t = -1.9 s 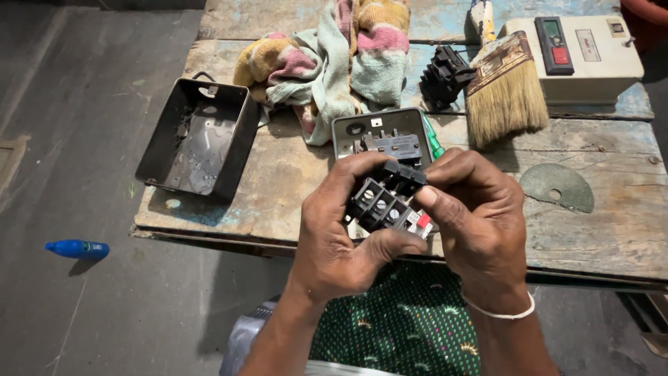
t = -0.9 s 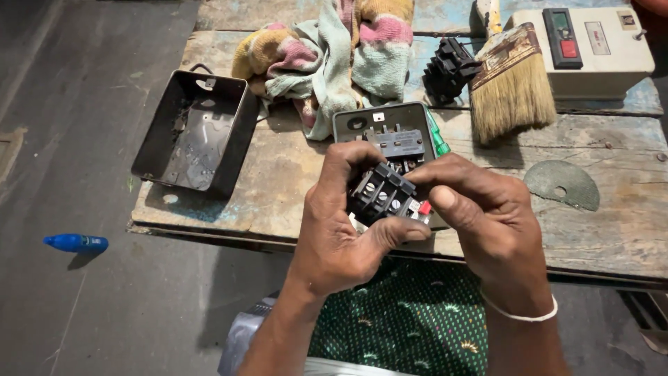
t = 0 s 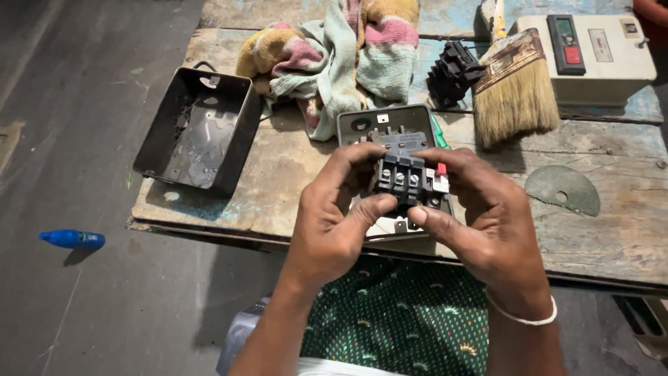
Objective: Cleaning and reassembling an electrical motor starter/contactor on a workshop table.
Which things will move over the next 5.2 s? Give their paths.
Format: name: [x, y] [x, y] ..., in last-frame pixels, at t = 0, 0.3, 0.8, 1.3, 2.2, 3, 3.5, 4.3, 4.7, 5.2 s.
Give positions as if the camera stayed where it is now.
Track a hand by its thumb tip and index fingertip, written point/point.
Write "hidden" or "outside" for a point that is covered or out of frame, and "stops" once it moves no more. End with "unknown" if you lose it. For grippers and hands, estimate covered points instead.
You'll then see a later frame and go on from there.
black overload relay with silver screws and red button: [409, 183] [372, 175] [356, 162] [401, 132] [437, 95] [441, 80] [465, 51] stops
grey starter enclosure with contactor: [390, 151] [390, 151] [387, 202] [267, 175] [294, 161] stops
black overload relay with bent wire lead: [454, 74] [454, 74] [454, 74] [454, 74] [458, 57] [474, 76] [481, 92] [491, 116] [495, 115] [484, 116]
green-handled screwdriver: [439, 136] [439, 136] [439, 136] [439, 136] [439, 136] [439, 136] [427, 92] outside outside outside
left hand: [395, 202]/[384, 156] [369, 183]/[348, 149] [354, 162]/[326, 133] [378, 158]/[338, 127] [410, 145]/[395, 122] [416, 155]/[392, 115] [445, 162]/[437, 109] [487, 141]/[451, 83] [480, 140]/[468, 84] [469, 131]/[499, 90]
right hand: [412, 218]/[418, 159] [427, 184]/[443, 129] [394, 190]/[437, 150] [335, 192]/[346, 194] [446, 77]/[475, 48] [450, 96]/[473, 65] [431, 103]/[445, 90] outside outside outside

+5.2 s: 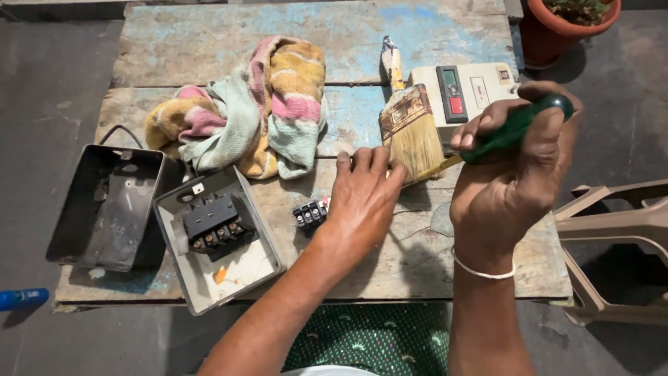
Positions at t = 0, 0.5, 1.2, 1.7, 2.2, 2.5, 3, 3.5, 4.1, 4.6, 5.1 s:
black overload relay with bent wire lead: [376, 188] [369, 188] [359, 169] [356, 173] [355, 172] [354, 171] [356, 173] [357, 172] [362, 171] [367, 167] [371, 167]
green-handled screwdriver: [478, 153] [476, 154] [466, 137] [450, 126] [448, 130] [458, 124] [461, 120] [464, 118] [464, 115] [459, 114] [441, 118]
left hand: [371, 194]/[392, 159] [343, 187]/[360, 158] [343, 177]/[350, 149] [342, 183]/[351, 154] [348, 183]/[352, 155] [343, 182]/[355, 156] [343, 186]/[354, 156] [348, 184]/[356, 154] [353, 190]/[357, 154] [380, 184]/[356, 160] [382, 179]/[361, 161]
right hand: [555, 129]/[515, 121] [557, 136]/[516, 127] [549, 120]/[498, 108] [525, 108]/[479, 96] [521, 106]/[469, 101] [531, 97]/[468, 119] [525, 89]/[465, 111] [536, 84]/[469, 117] [531, 81]/[465, 105] [516, 82]/[454, 115] [478, 85]/[430, 122]

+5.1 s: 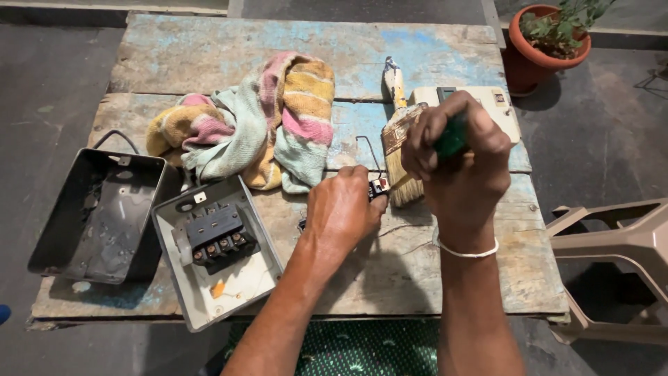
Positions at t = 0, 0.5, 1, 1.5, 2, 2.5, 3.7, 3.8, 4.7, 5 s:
green-handled screwdriver: [447, 144] [442, 143] [432, 143] [447, 134] [437, 151] [436, 149] [458, 161] [457, 160] [440, 161] [421, 169]
right hand: [491, 118]/[440, 149] [475, 105]/[441, 126] [464, 101]/[433, 125] [483, 95]/[451, 137] [476, 113]/[443, 148] [465, 115]/[436, 148] [556, 124]/[500, 143] [556, 126]/[497, 141] [517, 138]/[464, 144] [476, 131]/[442, 141]

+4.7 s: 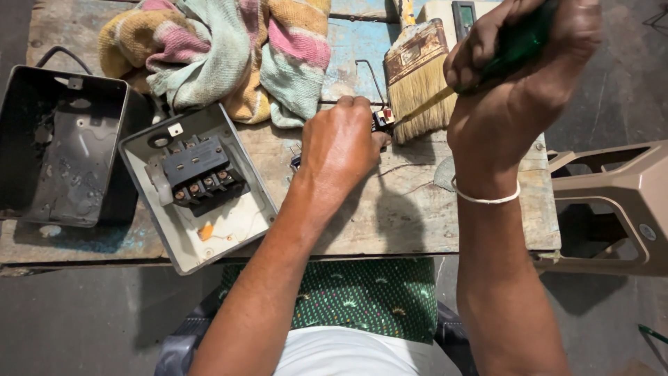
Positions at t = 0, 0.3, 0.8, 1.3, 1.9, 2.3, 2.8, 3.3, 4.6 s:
black overload relay with bent wire lead: [382, 120] [383, 120] [388, 125] [387, 124] [389, 124] [388, 122] [389, 135] [390, 118] [388, 119]
green-handled screwdriver: [475, 77] [454, 86] [454, 65] [465, 51] [480, 57] [465, 55] [451, 93] [467, 75] [458, 68]
left hand: [385, 138]/[361, 116] [382, 138]/[360, 115] [372, 142]/[368, 119] [359, 135]/[365, 117] [364, 134]/[368, 119] [364, 133]/[367, 117] [368, 137]/[367, 123] stops
right hand: [590, 41]/[508, 54] [545, 28]/[485, 47] outside/[486, 53] outside/[473, 52] outside/[479, 67] outside/[475, 62] [490, 14]/[452, 102] outside/[485, 50] outside/[457, 38]

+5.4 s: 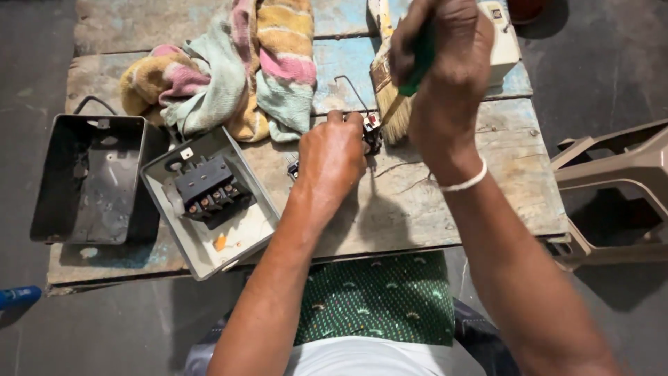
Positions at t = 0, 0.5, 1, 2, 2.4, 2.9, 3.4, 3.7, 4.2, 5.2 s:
black overload relay with bent wire lead: [371, 133] [371, 130] [349, 110] [340, 107] [343, 125] [342, 131] stops
green-handled screwdriver: [409, 84] [405, 80] [405, 115] [399, 149] [491, 127] [455, 112] [437, 99] [431, 94] [398, 83] [350, 84]
short bent black wire: hidden hidden [362, 152] [361, 192] [368, 188] stops
left hand: [351, 145]/[350, 128] [354, 141]/[351, 127] [358, 122]/[331, 125] [349, 116]/[320, 101] [334, 136]/[321, 121] [337, 147]/[331, 114] [333, 134]/[326, 115] [337, 132]/[329, 119] stops
right hand: [446, 15]/[400, 72] [434, 12]/[399, 69] [371, 105]/[379, 96] [377, 149]/[379, 141] [470, 73]/[465, 90] [558, 66]/[501, 88] [545, 59]/[488, 68] [527, 53]/[477, 65] [474, 26]/[434, 45] [362, 26]/[350, 64]

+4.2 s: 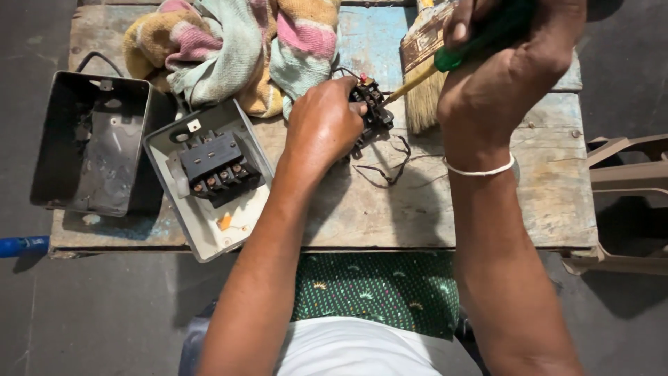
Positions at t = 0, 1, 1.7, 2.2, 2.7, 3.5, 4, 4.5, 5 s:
black overload relay with bent wire lead: [371, 107] [372, 108] [382, 112] [385, 113] stops
green-handled screwdriver: [451, 57] [395, 55] [403, 70] [417, 81] [419, 87] [418, 90] [426, 98] [442, 92] [442, 78]
left hand: [363, 107]/[355, 88] [363, 109]/[355, 93] [345, 109]/[368, 92] [356, 119]/[369, 90] [366, 123]/[371, 95] [369, 122]/[372, 92] [370, 123]/[376, 92] [363, 121]/[374, 92] [369, 123]/[375, 91]
right hand: outside/[508, 9] outside/[397, 28] outside/[412, 52] [451, 0]/[429, 56] outside/[422, 59] [481, 2]/[428, 63] [490, 2]/[440, 64] [488, 17]/[447, 84] [504, 1]/[450, 79]

